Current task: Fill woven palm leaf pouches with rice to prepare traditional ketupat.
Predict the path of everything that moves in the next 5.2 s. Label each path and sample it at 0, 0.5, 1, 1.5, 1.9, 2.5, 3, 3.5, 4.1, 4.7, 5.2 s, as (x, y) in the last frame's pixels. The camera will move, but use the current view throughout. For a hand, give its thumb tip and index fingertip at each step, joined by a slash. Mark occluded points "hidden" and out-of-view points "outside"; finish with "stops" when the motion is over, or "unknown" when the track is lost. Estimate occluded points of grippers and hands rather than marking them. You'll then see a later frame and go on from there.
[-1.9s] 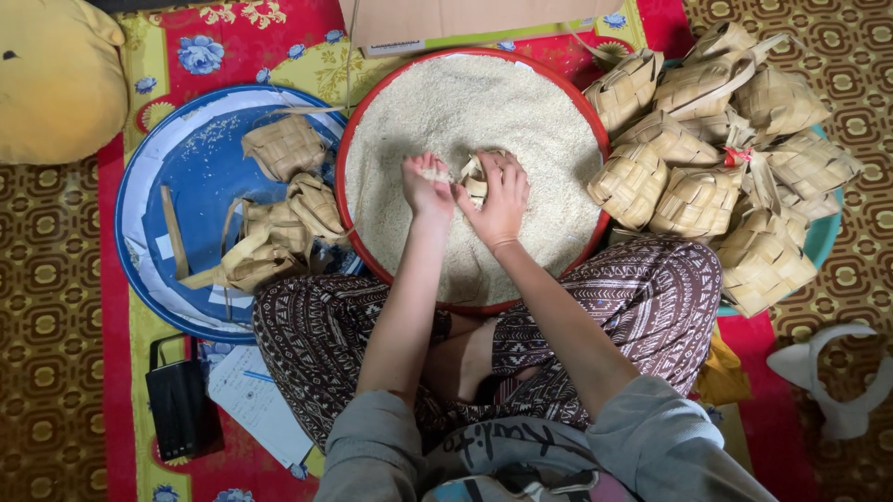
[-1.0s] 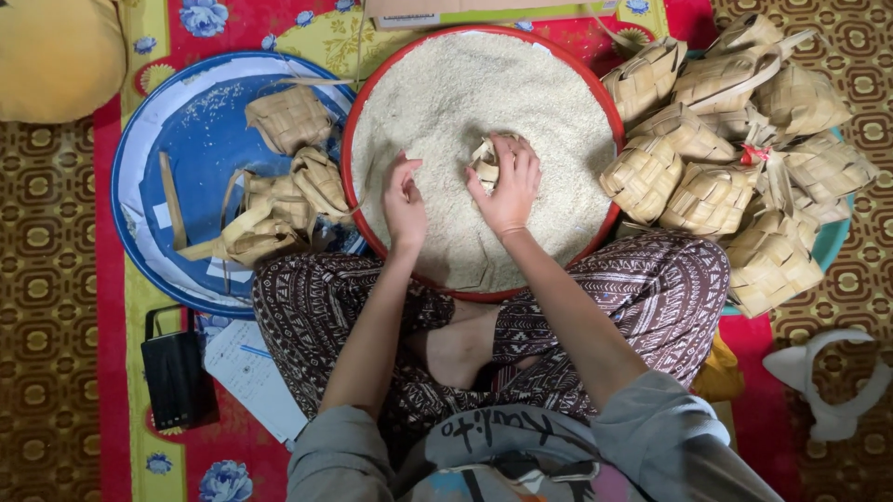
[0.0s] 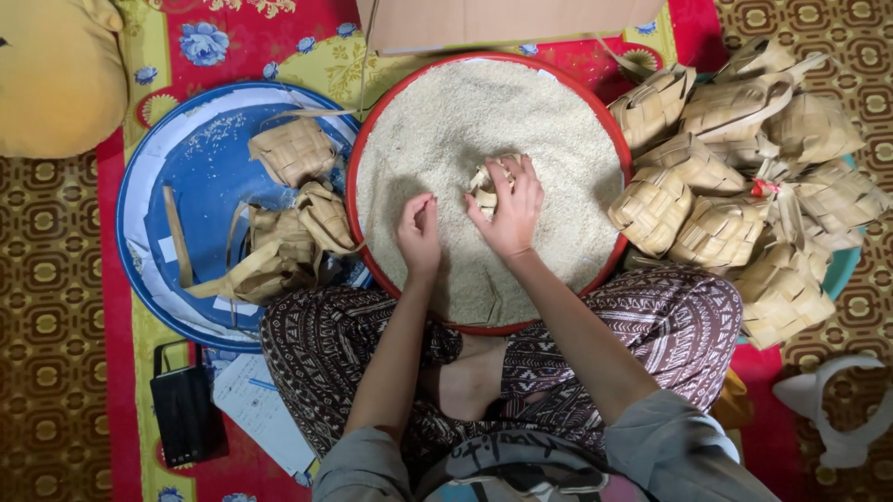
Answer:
woven palm leaf pouch: (493, 185) (494, 190) (502, 189) (504, 192) (512, 197) (513, 193) (505, 193) (504, 189) stops
left hand: (432, 202)/(431, 197) (453, 173)/(445, 152) (461, 155)/(466, 152) (487, 184)/(484, 175) (508, 193)/(503, 179) (507, 184)/(502, 182) (490, 184)/(492, 168) (450, 153)/(458, 142) (454, 132)/(476, 138) (466, 159)/(460, 154) (452, 146)/(472, 139)
right hand: (464, 193)/(487, 161) (467, 198)/(489, 166) (470, 198)/(493, 166) (479, 197)/(502, 163) (488, 196)/(516, 168) (481, 194)/(508, 160) (475, 195)/(500, 161) stops

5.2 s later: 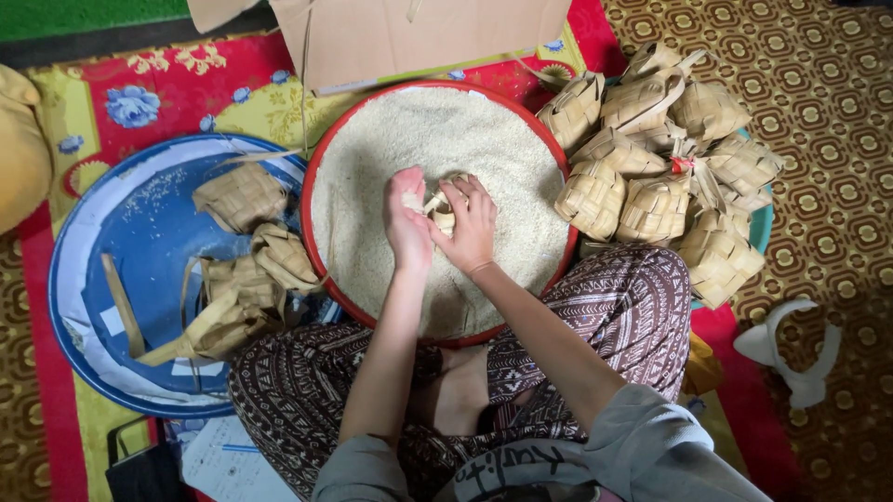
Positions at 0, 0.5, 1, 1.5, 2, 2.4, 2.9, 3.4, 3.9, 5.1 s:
left hand: (392, 177)/(409, 169) (377, 189)/(375, 180) (374, 191)/(382, 178) (384, 171)/(393, 147) (386, 199)/(389, 191) (383, 177)/(398, 160) (368, 179)/(374, 166) (367, 195)/(372, 190) (446, 190)/(431, 150) (387, 181)/(396, 163)

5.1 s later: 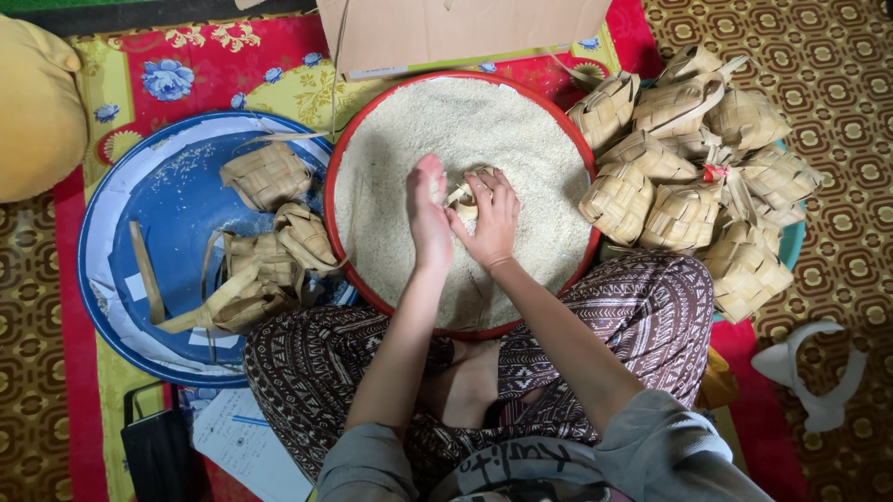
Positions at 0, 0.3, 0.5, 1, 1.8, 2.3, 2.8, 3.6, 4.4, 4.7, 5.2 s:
woven palm leaf pouch: (472, 197) (473, 198) (472, 198) (471, 198) (472, 198) (472, 198) (478, 194) (473, 197) (470, 198) (468, 208) (464, 224)
left hand: (421, 172)/(430, 155) (455, 173)/(457, 152) (408, 163)/(414, 151) (406, 190)/(408, 182) (411, 167)/(416, 157) (400, 193)/(407, 184) (470, 178)/(477, 151) (399, 188)/(405, 185) (438, 183)/(434, 166) (423, 200)/(427, 191) (420, 212)/(420, 207)
right hand: (447, 210)/(467, 177) (448, 209)/(466, 176) (442, 214)/(467, 176) (445, 211)/(467, 177) (442, 213)/(466, 177) (443, 211)/(467, 176) (453, 206)/(469, 177) (448, 209)/(466, 177) (444, 210)/(466, 178) (439, 219)/(461, 182) (478, 180)/(474, 166)

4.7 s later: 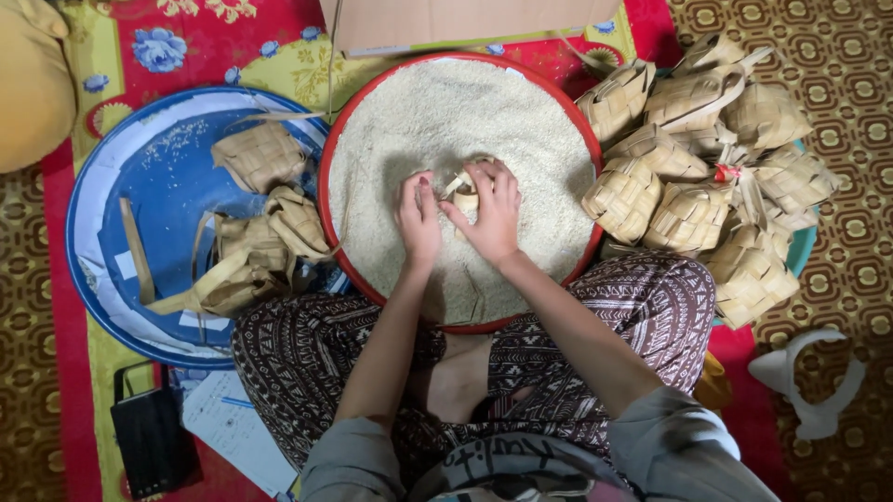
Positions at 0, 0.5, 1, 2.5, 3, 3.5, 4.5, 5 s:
woven palm leaf pouch: (470, 191) (466, 208) (464, 197) (455, 216) (486, 201) (494, 138) stops
left hand: (425, 182)/(430, 173) (421, 194)/(421, 188) (454, 203)/(449, 188) (429, 215)/(425, 206) (441, 185)/(446, 170) (386, 227)/(367, 245) unknown
right hand: (441, 202)/(464, 165) (481, 163)/(478, 149) (557, 139)/(522, 136) (456, 228)/(445, 197) (505, 203)/(493, 164) (557, 238)/(572, 196) (729, 443)/(754, 455) (660, 463)/(669, 470)

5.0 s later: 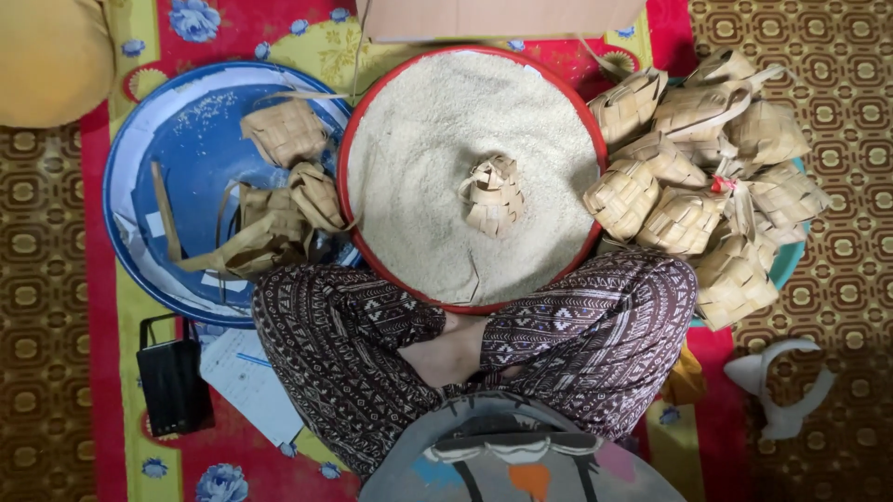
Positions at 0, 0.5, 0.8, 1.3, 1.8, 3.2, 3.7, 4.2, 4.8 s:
woven palm leaf pouch: (493, 195) (493, 195) (493, 195) (493, 195) (493, 195) (471, 170) (474, 173) (473, 175) (485, 184)
red basin of rice: (472, 179) (472, 179) (472, 179) (472, 179) (460, 142) (468, 182) stops
right hand: (633, 470)/(642, 478) (606, 398)/(601, 405) (668, 312)/(655, 318) (567, 192)/(576, 196) (580, 178)/(595, 180) (456, 182)/(470, 139) (455, 166)/(466, 128) (469, 170)/(464, 133) (467, 204)/(476, 142)

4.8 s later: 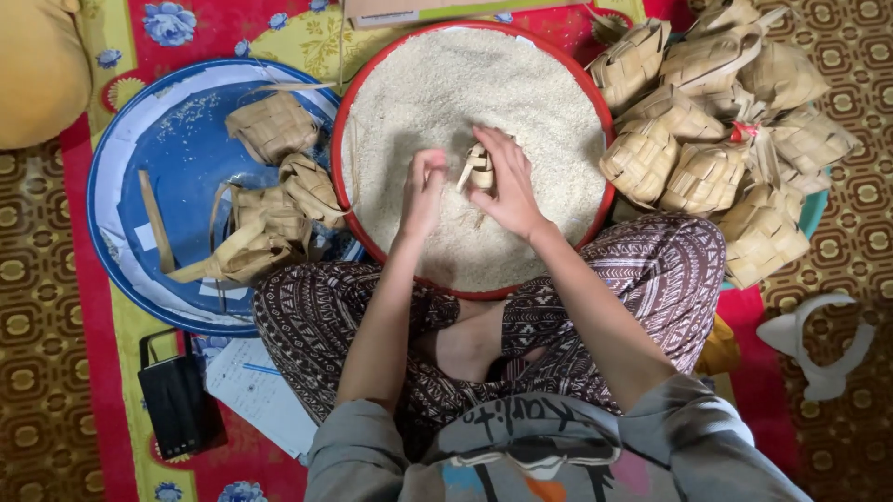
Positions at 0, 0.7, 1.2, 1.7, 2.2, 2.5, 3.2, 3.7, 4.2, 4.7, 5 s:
left hand: (449, 171)/(447, 155) (481, 158)/(482, 152) (472, 183)/(477, 150) (480, 170)/(489, 163) (471, 165)/(463, 157) (462, 169)/(462, 166) (474, 157)/(482, 151) (473, 169)/(476, 159) (485, 168)/(484, 156) (478, 169)/(477, 148) (448, 155)/(444, 136)
right hand: (467, 192)/(471, 129) (462, 195)/(478, 142) (458, 200)/(482, 139) (466, 206)/(487, 144) (468, 199)/(484, 147) (470, 200)/(483, 150) (467, 185)/(476, 142) (467, 189)/(479, 150) (464, 179)/(479, 145) (471, 173)/(479, 147) (462, 181)/(480, 147)

